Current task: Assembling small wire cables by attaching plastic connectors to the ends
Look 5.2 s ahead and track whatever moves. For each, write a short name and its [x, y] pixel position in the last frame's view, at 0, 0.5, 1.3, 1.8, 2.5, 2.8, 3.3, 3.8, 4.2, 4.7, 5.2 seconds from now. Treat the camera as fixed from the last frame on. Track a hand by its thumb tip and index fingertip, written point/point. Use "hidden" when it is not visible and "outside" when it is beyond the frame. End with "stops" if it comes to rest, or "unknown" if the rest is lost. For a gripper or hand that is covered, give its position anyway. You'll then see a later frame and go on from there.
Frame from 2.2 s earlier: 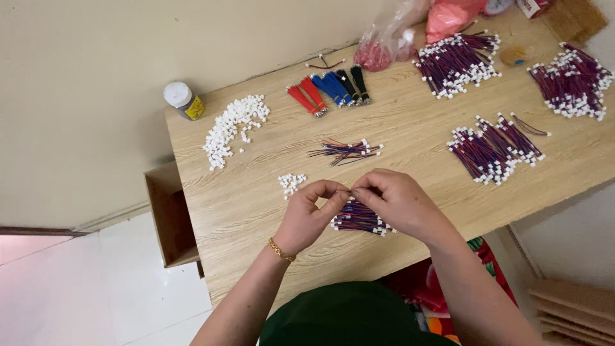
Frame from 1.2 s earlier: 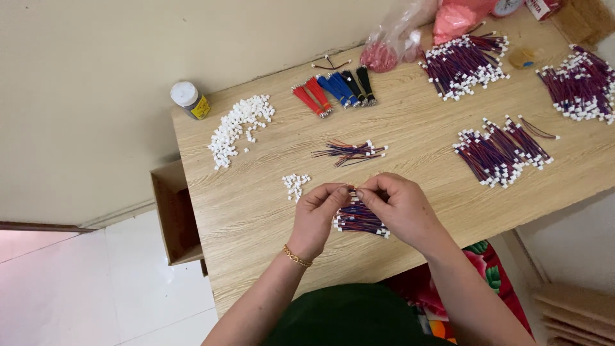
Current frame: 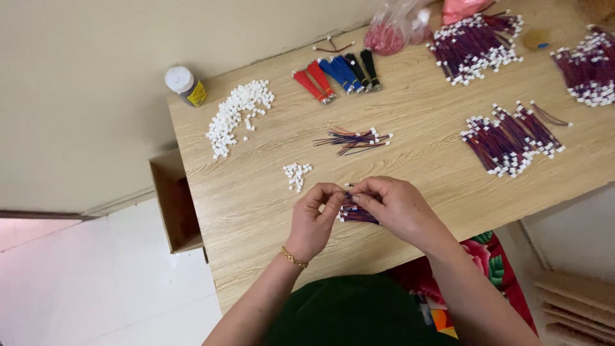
red, blue and black wire cable: [348, 194] [344, 200] [352, 187] [358, 190] [355, 188] [356, 188] [352, 187] [354, 184] [356, 185] [356, 184] [350, 192]
small white plastic connector: hidden hidden [335, 184] [347, 191] [347, 191] [349, 191] [347, 189] [345, 181] [346, 184] [346, 184] hidden
left hand: [340, 194]/[343, 192] [290, 195]/[288, 192] [333, 186]/[334, 181] [342, 191]/[347, 184] [342, 192]/[346, 186] [345, 192]/[348, 186] [342, 190]/[346, 185] [340, 180]/[345, 176] [341, 185]/[346, 179] [342, 184]/[347, 179] [344, 193]/[346, 189]
right hand: [355, 198]/[352, 195] [347, 204]/[347, 202] [356, 191]/[357, 191] [363, 199]/[364, 199] [359, 197]/[360, 197] [359, 196]/[363, 197] [353, 191]/[355, 194] [356, 194]/[357, 193] [359, 188]/[365, 190] [360, 185]/[365, 190] [354, 197]/[357, 196]

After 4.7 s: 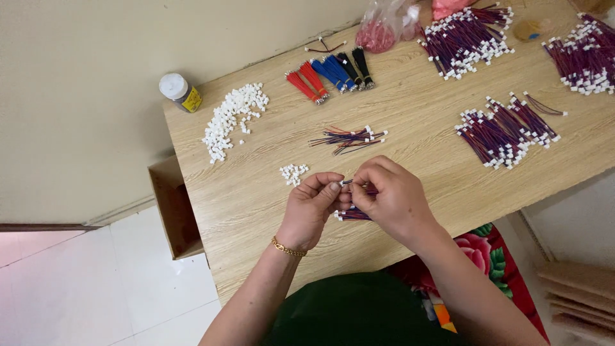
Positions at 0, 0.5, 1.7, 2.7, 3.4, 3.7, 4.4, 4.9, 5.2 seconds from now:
red, blue and black wire cable: hidden hidden [369, 171] [349, 190] [347, 186] [345, 186] [339, 198] [341, 186] [346, 186]
left hand: [337, 183]/[342, 177] [341, 192]/[342, 188] [370, 179]/[372, 160] [345, 194]/[349, 196] [341, 185]/[344, 188] [337, 191]/[337, 190] [291, 190]/[287, 186] [296, 183]/[295, 180] [325, 184]/[332, 175]
right hand: [354, 183]/[359, 188] [350, 195]/[353, 194] [379, 174]/[375, 166] [355, 192]/[354, 194] [358, 189]/[354, 189] [352, 186]/[349, 179] [342, 202]/[342, 202] [347, 190]/[347, 190] [352, 191]/[352, 192]

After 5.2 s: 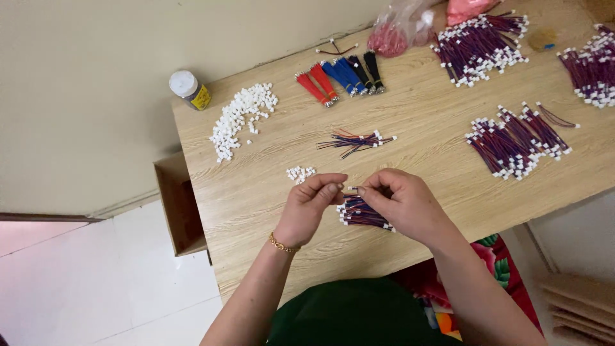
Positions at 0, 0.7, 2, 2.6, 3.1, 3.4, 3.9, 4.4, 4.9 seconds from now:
small white plastic connector: [340, 185] [351, 196] [347, 183] [349, 185] [347, 186] hidden hidden hidden hidden
left hand: [334, 186]/[342, 176] [346, 195]/[353, 189] [342, 182]/[348, 179] [345, 184]/[352, 180] [344, 186]/[349, 182] [343, 188]/[348, 183] [334, 205]/[334, 197] [327, 212]/[329, 204] [355, 175]/[349, 147]
right hand: [362, 194]/[362, 195] [364, 204]/[366, 208] [358, 196]/[357, 193] [363, 191]/[368, 193] [358, 191]/[362, 192] [352, 190]/[355, 187] [378, 150]/[379, 142] [369, 150]/[375, 148] [387, 158]/[381, 150]

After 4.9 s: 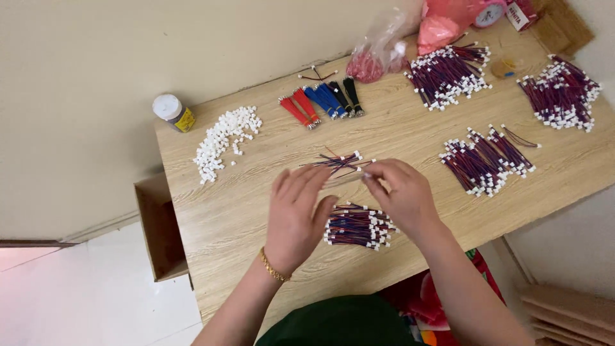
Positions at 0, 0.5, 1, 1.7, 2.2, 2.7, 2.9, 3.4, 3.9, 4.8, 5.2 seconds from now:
red, blue and black wire cable: [346, 178] [354, 205] [337, 214] [335, 211] [331, 211] [330, 210] [328, 213] [325, 235] [322, 226] [338, 214] [337, 214]
left hand: [337, 197]/[331, 170] [330, 213]/[335, 210] [328, 218]/[331, 220] [328, 208]/[329, 210] [322, 209]/[325, 210] [324, 209]/[327, 209] [324, 209]/[326, 209] [309, 236]/[313, 235] [290, 217]/[285, 213] [330, 213]/[333, 210] [330, 213]/[332, 213]
right hand: [368, 179]/[362, 172] [378, 206]/[376, 201] [340, 213]/[340, 207] [343, 211]/[341, 211] [335, 211]/[333, 208] [336, 210]/[337, 209] [334, 214]/[336, 213] [330, 241]/[330, 240] [327, 232]/[327, 230] [342, 216]/[343, 216] [343, 218]/[342, 218]

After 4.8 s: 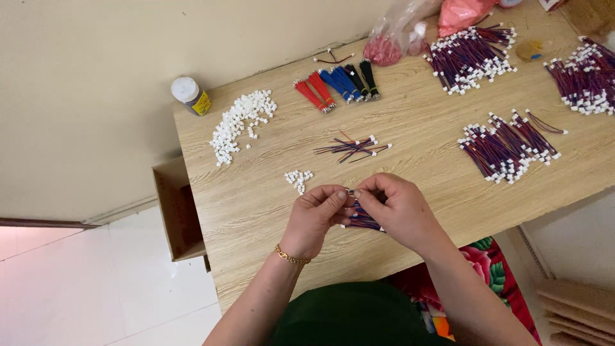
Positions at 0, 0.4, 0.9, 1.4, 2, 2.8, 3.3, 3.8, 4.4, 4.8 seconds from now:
left hand: [345, 192]/[347, 191] [344, 192]/[346, 193] [345, 195]/[345, 193] [335, 190]/[343, 183] [338, 194]/[345, 187] [340, 195]/[344, 191] [340, 193]/[345, 189] [339, 182]/[345, 178] stops

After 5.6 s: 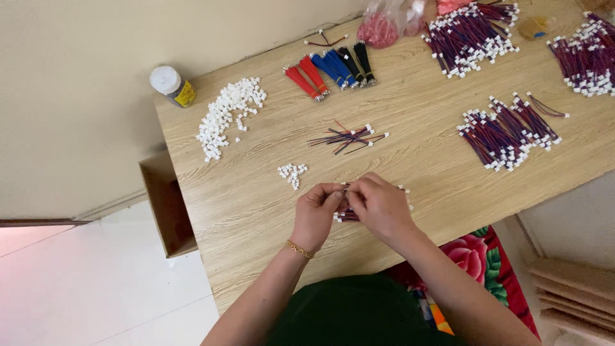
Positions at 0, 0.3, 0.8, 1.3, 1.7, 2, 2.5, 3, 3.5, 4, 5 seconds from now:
red, blue and black wire cable: hidden [357, 146] [359, 146] [372, 170] [376, 180] [356, 191] [345, 187] [346, 180] [338, 199] [338, 197] [354, 193]
left hand: [341, 193]/[343, 188] [334, 202]/[335, 196] [313, 194]/[314, 185] [366, 173]/[368, 164] [331, 185]/[333, 186] [345, 192]/[347, 196] [337, 186]/[339, 186] [335, 184]/[338, 183] [306, 200]/[307, 197] [302, 192]/[294, 189] [338, 190]/[343, 180]
right hand: [349, 197]/[351, 195] [371, 152]/[373, 149] [369, 147]/[371, 143] [377, 176]/[375, 171] [416, 181]/[415, 172] [362, 192]/[360, 183] [353, 192]/[350, 189] [355, 181]/[348, 175] [339, 206]/[342, 205] [340, 201]/[342, 201] [360, 193]/[361, 196]

